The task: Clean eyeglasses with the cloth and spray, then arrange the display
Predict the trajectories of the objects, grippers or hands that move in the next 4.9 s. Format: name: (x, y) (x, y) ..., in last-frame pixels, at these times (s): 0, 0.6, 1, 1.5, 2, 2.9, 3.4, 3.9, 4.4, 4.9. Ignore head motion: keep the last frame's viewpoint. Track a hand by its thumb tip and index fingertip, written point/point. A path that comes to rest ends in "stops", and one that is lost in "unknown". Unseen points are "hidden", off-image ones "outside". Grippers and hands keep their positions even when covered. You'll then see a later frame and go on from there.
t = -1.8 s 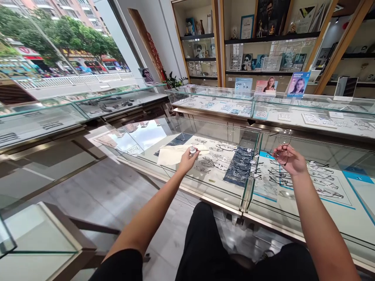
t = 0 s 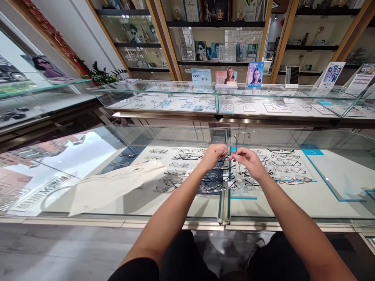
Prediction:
beige cleaning cloth: (114, 185) (114, 185) (114, 185) (114, 185) (114, 185) (114, 185) (114, 185) (116, 185) (97, 205) (64, 235)
small white spray bottle: (223, 153) (222, 150) (164, 135) (164, 138) (163, 145) (160, 147) stops
thin metal-framed eyeglasses: (239, 148) (244, 143) (247, 144) (247, 144) (248, 142) (266, 154) (274, 205) (273, 204) (275, 211) (274, 211)
left hand: (228, 144)/(222, 157) (226, 145)/(221, 154) (175, 132)/(171, 132) (175, 137)/(171, 136) (173, 137)/(168, 137) (104, 186)/(86, 195) (89, 195)/(93, 195) (96, 191)/(102, 190) (82, 201)/(89, 202) (54, 213)/(74, 208)
right hand: (233, 155)/(235, 158) (243, 146)/(244, 150) (247, 143)/(248, 146) (249, 144)/(249, 146) (249, 143)/(249, 144) (265, 162)/(265, 158) (274, 216)/(272, 208) (273, 216)/(272, 206) (277, 223)/(276, 213) (275, 221)/(275, 212)

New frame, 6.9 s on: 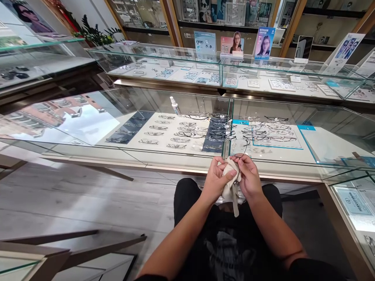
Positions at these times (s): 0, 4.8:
beige cleaning cloth: (230, 179) (220, 168)
thin metal-framed eyeglasses: (240, 158) (226, 161)
left hand: (236, 171)/(228, 163) (225, 154)/(221, 157)
right hand: (239, 160)/(238, 161) (267, 200)/(278, 213)

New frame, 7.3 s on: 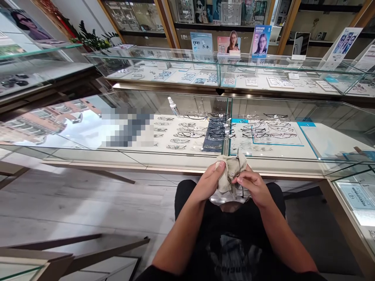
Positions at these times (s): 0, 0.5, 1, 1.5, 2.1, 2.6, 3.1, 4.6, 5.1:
beige cleaning cloth: (231, 173) (233, 176) (233, 177) (238, 184) (230, 182) (233, 172) (233, 182) (236, 195) (237, 192)
left hand: (225, 161)/(235, 172) (240, 176)/(235, 172) (234, 160)/(231, 175) (240, 183)/(237, 175) (231, 158)/(231, 175) (238, 159)/(234, 169) (239, 170)/(236, 167) (235, 183)/(235, 153) (236, 183)/(235, 154)
right hand: (235, 177)/(232, 183) (237, 179)/(233, 185) (232, 184)/(230, 192) (242, 179)/(239, 189) (238, 178)/(235, 187) (235, 179)/(231, 187) (239, 176)/(235, 184) (240, 180)/(238, 189) (247, 175)/(238, 183)

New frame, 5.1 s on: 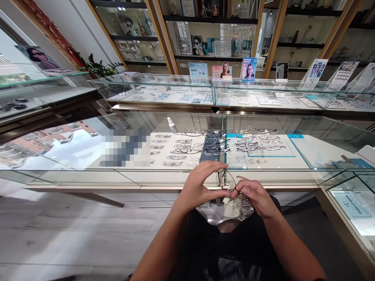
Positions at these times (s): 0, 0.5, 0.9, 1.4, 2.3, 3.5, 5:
beige cleaning cloth: (233, 205) (248, 146) (262, 72) (262, 89) (253, 94) (249, 107) (248, 110)
thin metal-framed eyeglasses: (234, 191) (233, 147) (223, 81) (219, 81) (227, 85) stops
left hand: (231, 196)/(230, 167) (226, 148)/(222, 120) (219, 82)/(205, 51) (217, 86)/(191, 67) (218, 92)/(206, 76) (215, 92)/(205, 76) (220, 92)/(206, 68)
right hand: (241, 187)/(233, 196) (258, 126)/(246, 126) (309, 32)/(275, 37) (255, 83)/(258, 70) (233, 93)/(243, 84) (236, 97)/(249, 92) (239, 93)/(250, 80)

